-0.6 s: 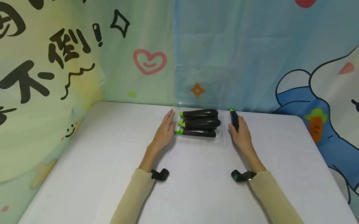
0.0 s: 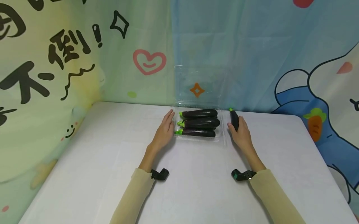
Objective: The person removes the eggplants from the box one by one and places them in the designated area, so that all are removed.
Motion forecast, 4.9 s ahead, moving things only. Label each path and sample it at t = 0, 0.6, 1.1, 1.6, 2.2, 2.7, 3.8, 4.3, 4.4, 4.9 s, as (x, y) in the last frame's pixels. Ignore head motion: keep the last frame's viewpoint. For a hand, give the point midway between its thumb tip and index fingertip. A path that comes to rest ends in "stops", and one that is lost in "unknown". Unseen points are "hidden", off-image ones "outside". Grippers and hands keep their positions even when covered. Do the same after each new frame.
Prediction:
right hand: (238, 120) (235, 114) (216, 117) (204, 122) (199, 122) stops

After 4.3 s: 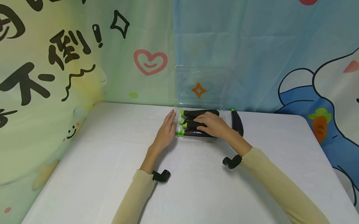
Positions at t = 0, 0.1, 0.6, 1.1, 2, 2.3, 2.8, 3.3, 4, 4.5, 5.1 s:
dark purple eggplant with green stem: (200, 125) (200, 125) (201, 125) (203, 122) (210, 118) (212, 118) (214, 119) (217, 115) (223, 115) (227, 113) (236, 113)
right hand: (199, 125) (199, 125) (201, 125) (204, 122) (213, 118) (214, 119) (216, 119) (219, 116) (226, 113) (231, 113) (240, 113)

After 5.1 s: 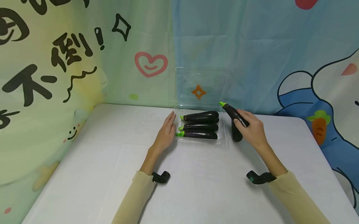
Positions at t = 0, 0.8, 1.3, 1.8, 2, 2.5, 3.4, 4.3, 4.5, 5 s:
dark purple eggplant with green stem: (235, 114) (246, 116) (251, 117) (255, 119) (256, 120) (257, 122) (251, 124) stops
right hand: (239, 115) (249, 117) (253, 117) (257, 119) (258, 121) (260, 122) (256, 123) stops

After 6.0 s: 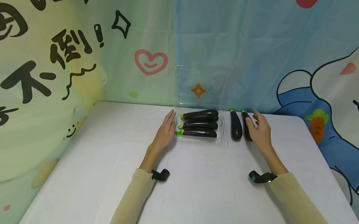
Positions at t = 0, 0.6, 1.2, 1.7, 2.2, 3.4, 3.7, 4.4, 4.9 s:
right hand: (253, 114) (219, 116) (205, 118) (201, 118) (198, 116) stops

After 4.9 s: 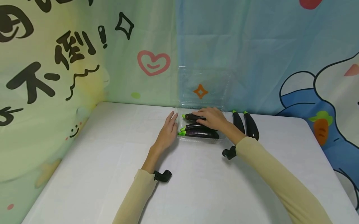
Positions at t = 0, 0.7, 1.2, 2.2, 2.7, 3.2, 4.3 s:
dark purple eggplant with green stem: (201, 118) (201, 116) (203, 115) (205, 114) (209, 115) (218, 117) (237, 120)
right hand: (198, 117) (200, 115) (202, 115) (207, 115) (212, 116) (221, 119) (239, 121)

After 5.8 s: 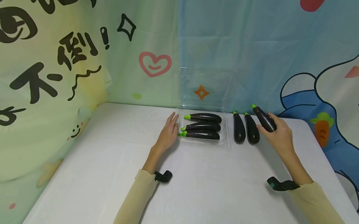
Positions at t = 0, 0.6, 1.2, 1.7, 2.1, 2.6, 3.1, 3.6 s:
dark purple eggplant with green stem: (265, 119) (268, 121) (272, 121) stops
right hand: (266, 119) (270, 123) (274, 119) (276, 121) stops

